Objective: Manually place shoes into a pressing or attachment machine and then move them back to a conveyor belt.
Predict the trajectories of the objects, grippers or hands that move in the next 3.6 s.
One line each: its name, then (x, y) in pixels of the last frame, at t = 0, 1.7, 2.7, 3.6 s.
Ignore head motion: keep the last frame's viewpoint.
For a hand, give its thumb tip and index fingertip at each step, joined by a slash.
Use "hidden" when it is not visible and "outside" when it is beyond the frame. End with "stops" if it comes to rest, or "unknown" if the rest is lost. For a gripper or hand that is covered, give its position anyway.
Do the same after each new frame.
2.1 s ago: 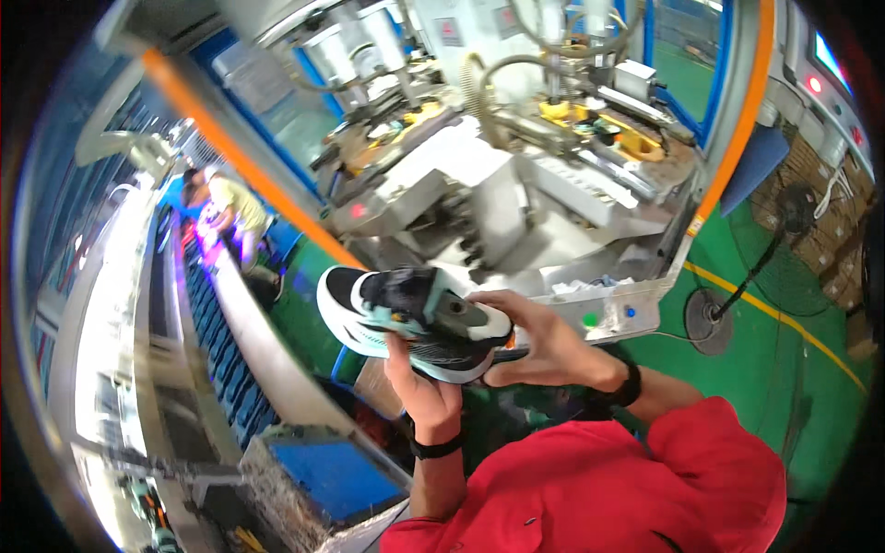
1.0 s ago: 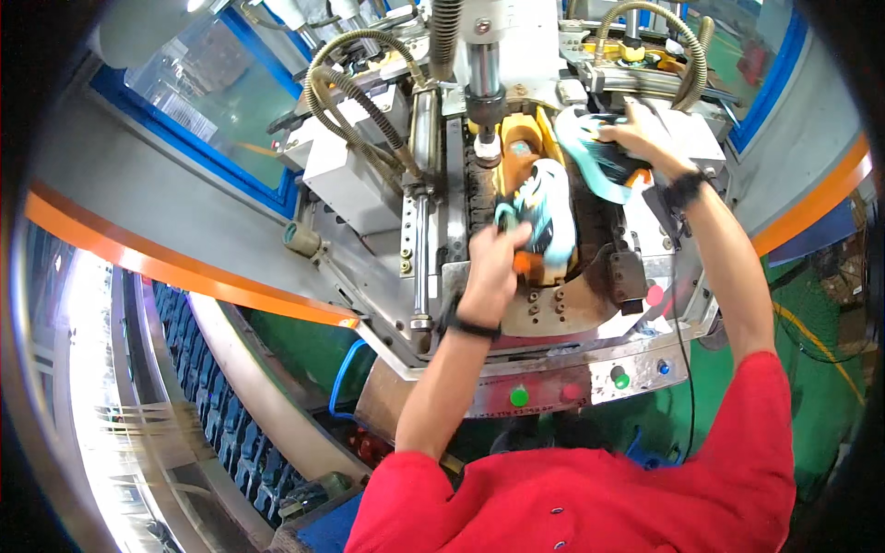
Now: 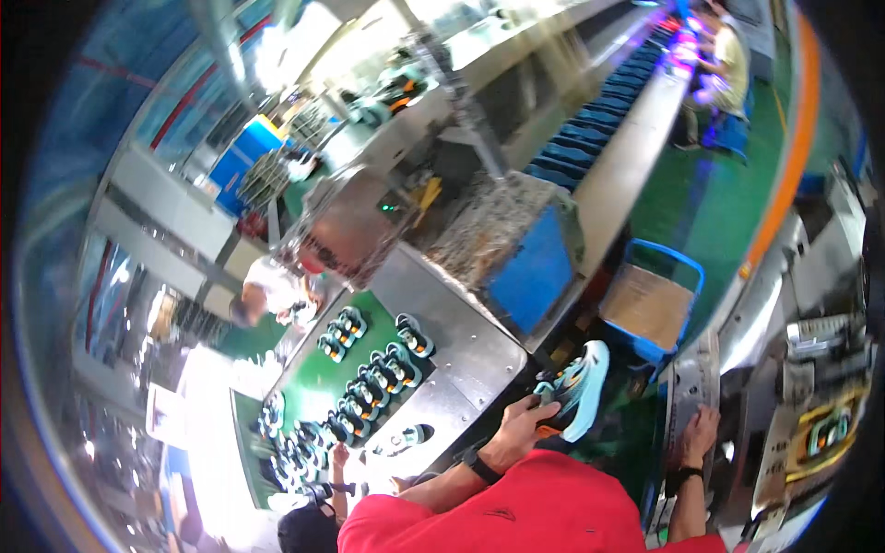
black and mint sneaker: (573, 391) (395, 342) hidden hidden
black and mint sneaker: hidden (386, 91) (760, 517) hidden
left hand: (556, 402)/(560, 399) (416, 351)/(407, 345) (745, 530)/(773, 498) (801, 468)/(800, 466)
right hand: (699, 416)/(702, 406) (393, 104)/(385, 74) (742, 548)/(759, 532) unknown

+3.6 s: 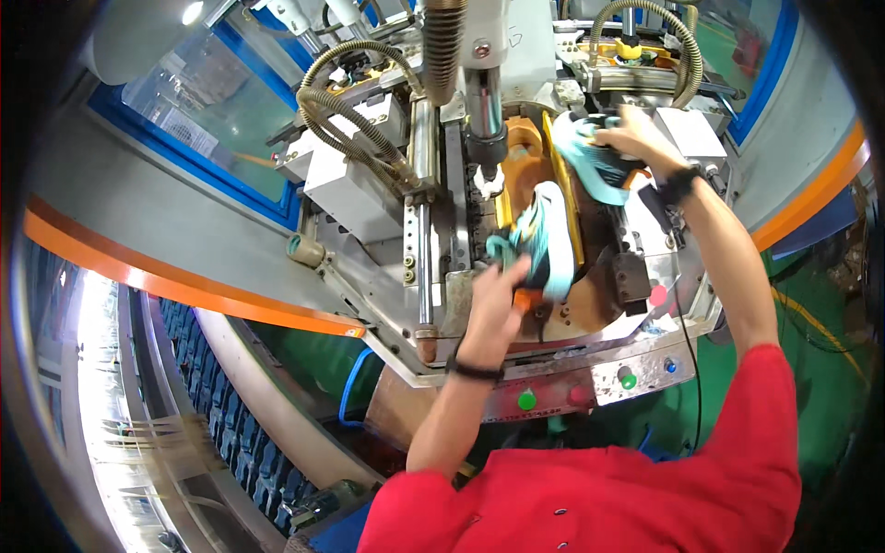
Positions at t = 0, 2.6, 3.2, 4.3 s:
black and mint sneaker: (595, 155) hidden hidden outside
black and mint sneaker: (536, 246) outside outside hidden
left hand: (527, 261)/(526, 253) outside outside outside

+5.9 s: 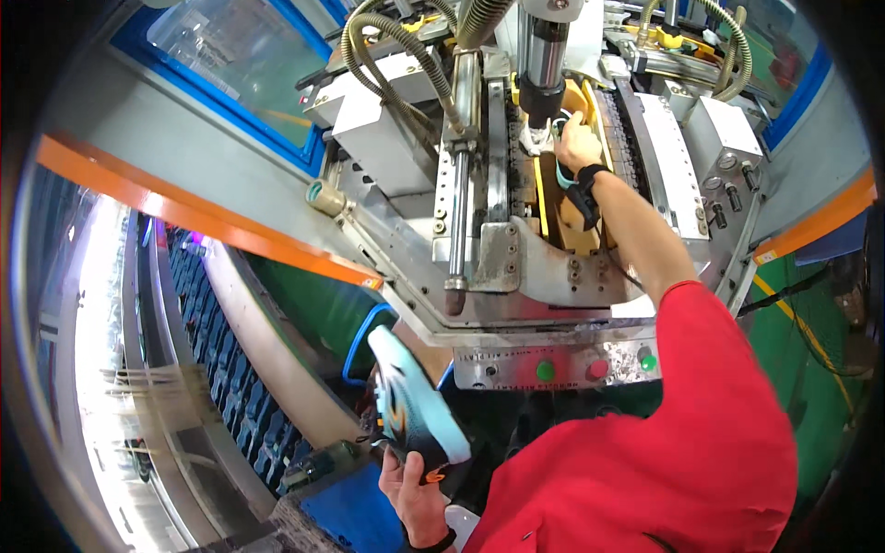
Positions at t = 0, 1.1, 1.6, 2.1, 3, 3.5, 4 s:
black and mint sneaker: (415, 404) (445, 430) (450, 486) outside outside hidden hidden
black and mint sneaker: hidden hidden hidden outside outside outside (634, 322)
left hand: (416, 453)/(408, 430) (442, 465)/(444, 451) (468, 513)/(459, 502) outside outside outside (592, 347)/(584, 323)
right hand: (561, 136)/(577, 122) outside unknown

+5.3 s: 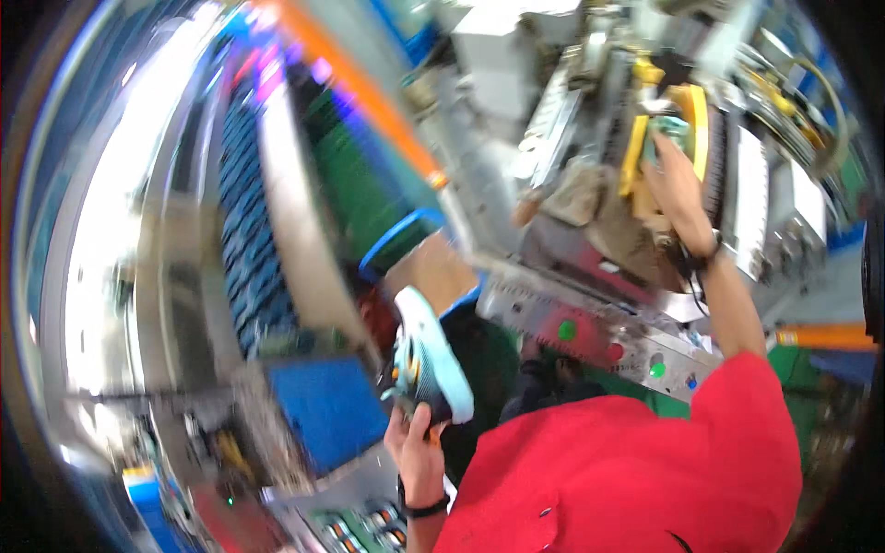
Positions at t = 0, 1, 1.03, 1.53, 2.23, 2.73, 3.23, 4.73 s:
black and mint sneaker: (426, 366) (363, 492) (364, 489) (356, 486) hidden hidden hidden hidden
black and mint sneaker: hidden (154, 475) (154, 475) (170, 483) (218, 540) (610, 370) (806, 306) (703, 157)
black and mint sneaker: hidden hidden hidden hidden hidden (858, 331) (774, 187) (474, 412)
left hand: (427, 405)/(420, 386) (384, 482)/(378, 494) (385, 479)/(376, 494) (365, 476)/(356, 488) (279, 511)/(291, 474) (586, 404)/(589, 348) (757, 203)/(738, 184) (477, 428)/(477, 415)
right hand: (654, 164)/(658, 150) (157, 443)/(150, 440) (150, 455)/(144, 450) (181, 493)/(173, 485) (227, 525)/(208, 529) (652, 444)/(674, 345) (811, 329)/(824, 312) (580, 306)/(578, 300)

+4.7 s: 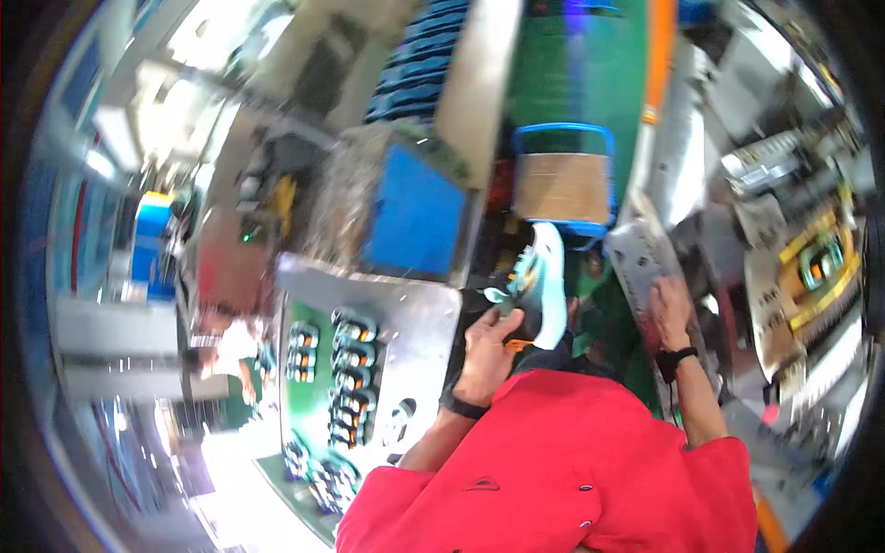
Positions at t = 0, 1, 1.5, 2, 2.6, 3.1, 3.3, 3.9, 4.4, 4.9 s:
black and mint sneaker: hidden (368, 339) (361, 315) (367, 288) hidden hidden hidden hidden hidden (353, 337)
black and mint sneaker: (534, 290) (364, 305) (378, 288) stops
black and mint sneaker: hidden hidden hidden (235, 65) (749, 407) (811, 478) hidden (834, 301) (843, 303) (843, 303)
black and mint sneaker: hidden hidden hidden hidden hidden hidden (853, 304) hidden (637, 332) (402, 392)
left hand: (516, 312)/(522, 302) (390, 305)/(381, 310) (367, 312)/(342, 321) (362, 301)/(352, 300) (706, 329)/(738, 333) (841, 365)/(837, 341) (831, 319)/(835, 278) (774, 316)/(776, 275) (574, 344)/(574, 323) (427, 386)/(424, 382)
right hand: (657, 290)/(659, 284) (182, 212)/(162, 214) unknown

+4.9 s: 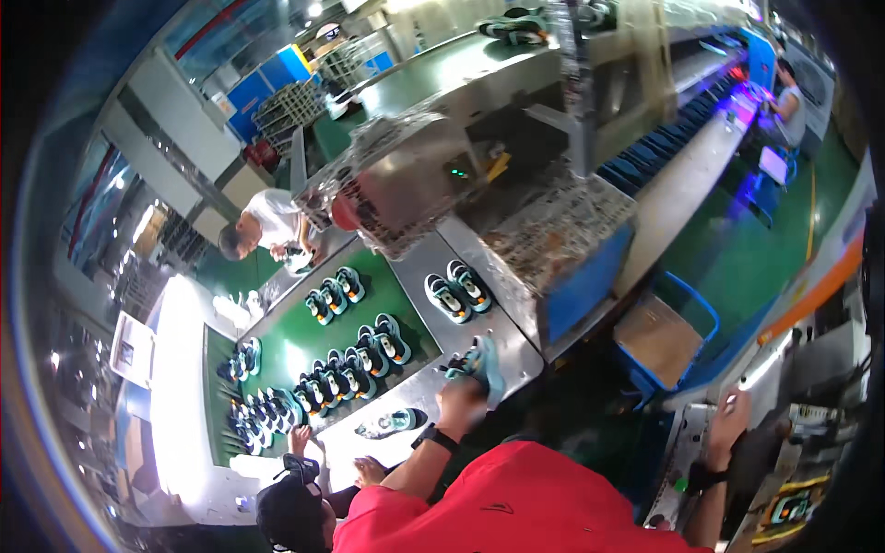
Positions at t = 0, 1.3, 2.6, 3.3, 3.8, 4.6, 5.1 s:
black and mint sneaker: (476, 371) (406, 313) hidden hidden hidden (401, 355) (401, 355)
black and mint sneaker: hidden hidden hidden hidden (719, 439) (479, 422) (417, 341)
left hand: (474, 381)/(469, 377) (421, 321)/(402, 315) unknown
right hand: (728, 400)/(731, 394) (361, 62)/(351, 36) unknown

